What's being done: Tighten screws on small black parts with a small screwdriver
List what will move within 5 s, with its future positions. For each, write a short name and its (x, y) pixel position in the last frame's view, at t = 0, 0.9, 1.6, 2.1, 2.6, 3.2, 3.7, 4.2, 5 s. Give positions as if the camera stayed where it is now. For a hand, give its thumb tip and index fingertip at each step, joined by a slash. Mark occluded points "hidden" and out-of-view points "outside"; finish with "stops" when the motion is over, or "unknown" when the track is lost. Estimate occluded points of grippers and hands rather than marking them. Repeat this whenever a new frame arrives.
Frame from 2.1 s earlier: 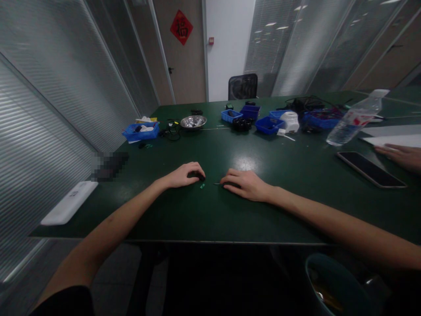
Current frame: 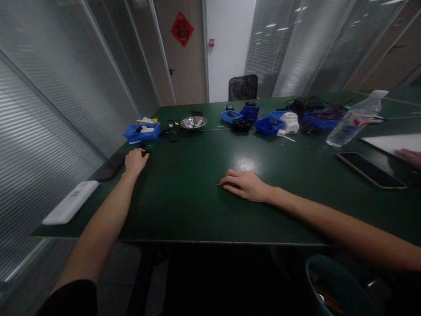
left hand: (148, 154)/(145, 153) (145, 158)/(139, 149) (138, 155)/(142, 150) (150, 152)/(147, 155) (150, 154)/(149, 155) (147, 152)/(147, 154) (142, 150)/(144, 147) (139, 147)/(144, 146) (143, 149)/(144, 146)

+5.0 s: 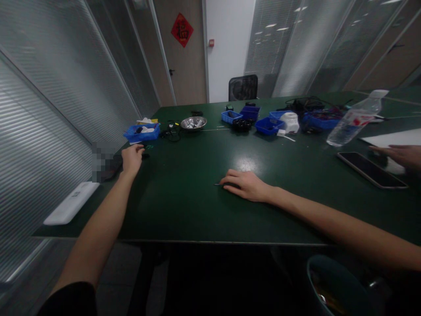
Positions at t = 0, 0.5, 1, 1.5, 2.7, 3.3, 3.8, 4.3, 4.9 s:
left hand: (143, 149)/(144, 146) (145, 152)/(145, 149) (146, 153)/(145, 152) (148, 152)/(147, 151) stops

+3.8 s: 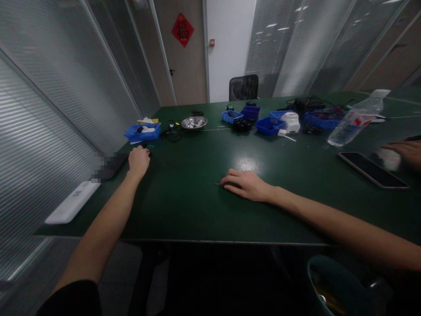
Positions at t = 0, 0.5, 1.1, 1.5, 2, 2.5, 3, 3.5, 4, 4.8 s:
small black part with green bits: (149, 154) (150, 155) (150, 156) (150, 156) (150, 155) (207, 180) (208, 183) stops
left hand: (149, 153)/(149, 154) (150, 154)/(149, 154) (150, 154)/(149, 153) (150, 154)/(149, 153) (153, 155)/(153, 153) (212, 186)/(216, 173) (214, 188)/(215, 185) stops

